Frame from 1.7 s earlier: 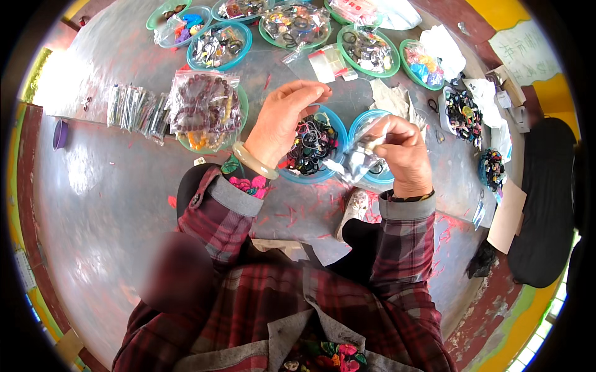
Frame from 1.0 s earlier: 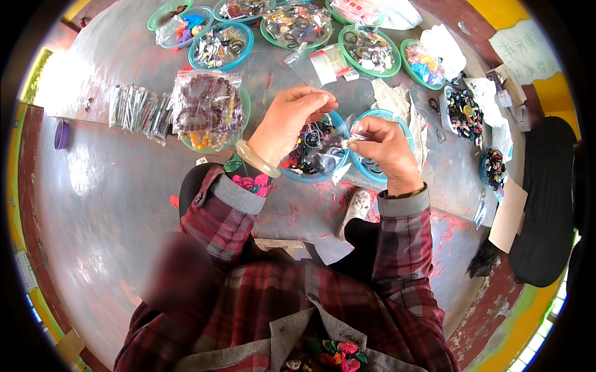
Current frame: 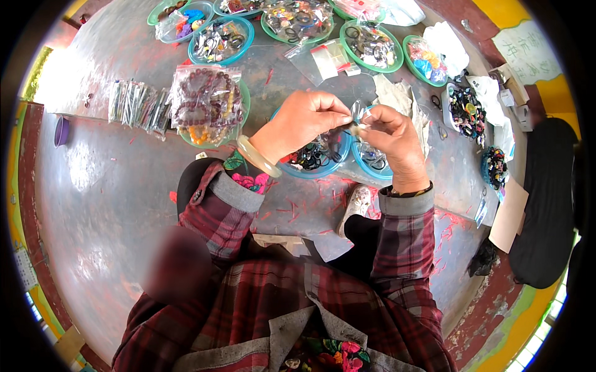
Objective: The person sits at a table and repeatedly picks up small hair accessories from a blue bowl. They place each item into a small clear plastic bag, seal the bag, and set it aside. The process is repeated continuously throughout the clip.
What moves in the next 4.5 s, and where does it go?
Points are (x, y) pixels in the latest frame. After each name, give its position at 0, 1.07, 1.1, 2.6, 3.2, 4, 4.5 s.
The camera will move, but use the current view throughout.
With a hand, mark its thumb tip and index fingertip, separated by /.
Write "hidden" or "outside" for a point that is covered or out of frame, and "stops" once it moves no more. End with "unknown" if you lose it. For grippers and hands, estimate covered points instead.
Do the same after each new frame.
clear plastic bag with black hair tie and white charm: (352, 132) (352, 124) (352, 124) (347, 121) (345, 113) stops
left hand: (345, 114)/(347, 116) (347, 112)/(350, 120) (346, 113)/(349, 120) (333, 99)/(340, 102) (325, 92)/(334, 95) (335, 105)/(340, 103) (340, 104)/(345, 99)
right hand: (360, 132)/(365, 127) (364, 122)/(364, 116) (364, 122)/(364, 116) (361, 106)/(355, 105) (357, 106)/(354, 107) stops

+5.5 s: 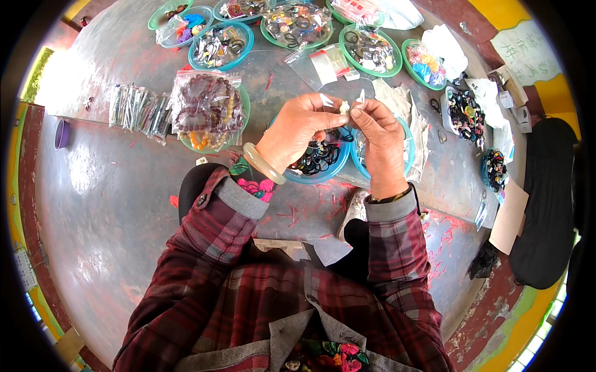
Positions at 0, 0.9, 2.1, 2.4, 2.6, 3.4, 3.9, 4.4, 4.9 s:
clear plastic bag with black hair tie and white charm: (344, 113) (350, 112) (353, 116) (395, 131) (400, 139) (396, 133) (386, 133) stops
left hand: (341, 117)/(345, 112) (333, 109)/(337, 107) (328, 96)/(334, 103) (328, 96)/(336, 103) (328, 96)/(336, 104) (311, 85)/(322, 91) (227, 53)/(242, 52) (231, 56)/(247, 56) (233, 57)/(249, 58)
right hand: (356, 110)/(355, 106) (374, 108)/(368, 107) (380, 110)/(373, 111) (415, 123)/(410, 123) (420, 136)/(416, 138) (414, 136)/(410, 134) (296, 161)/(303, 160) (281, 157)/(288, 158) (280, 160)/(288, 160)

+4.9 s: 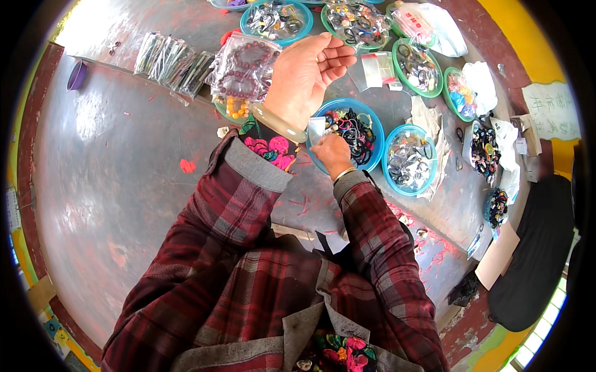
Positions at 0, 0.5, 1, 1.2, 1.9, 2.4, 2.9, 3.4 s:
empty small clear plastic bag: (317, 129) (319, 133) (379, 134) (393, 137) (409, 125) (408, 131) (410, 127) (407, 124)
left hand: (327, 37)/(339, 43) (330, 38)/(343, 45) (380, 133)/(383, 121) (386, 133)/(385, 128) (399, 109)/(400, 110) (399, 117)/(397, 118) stops
right hand: (312, 148)/(319, 150) (328, 138)/(333, 137) (388, 142)/(384, 134) (403, 136)/(401, 126) (415, 135)/(410, 130) (409, 138)/(407, 137) (407, 136)/(407, 135) (401, 137)/(398, 134)

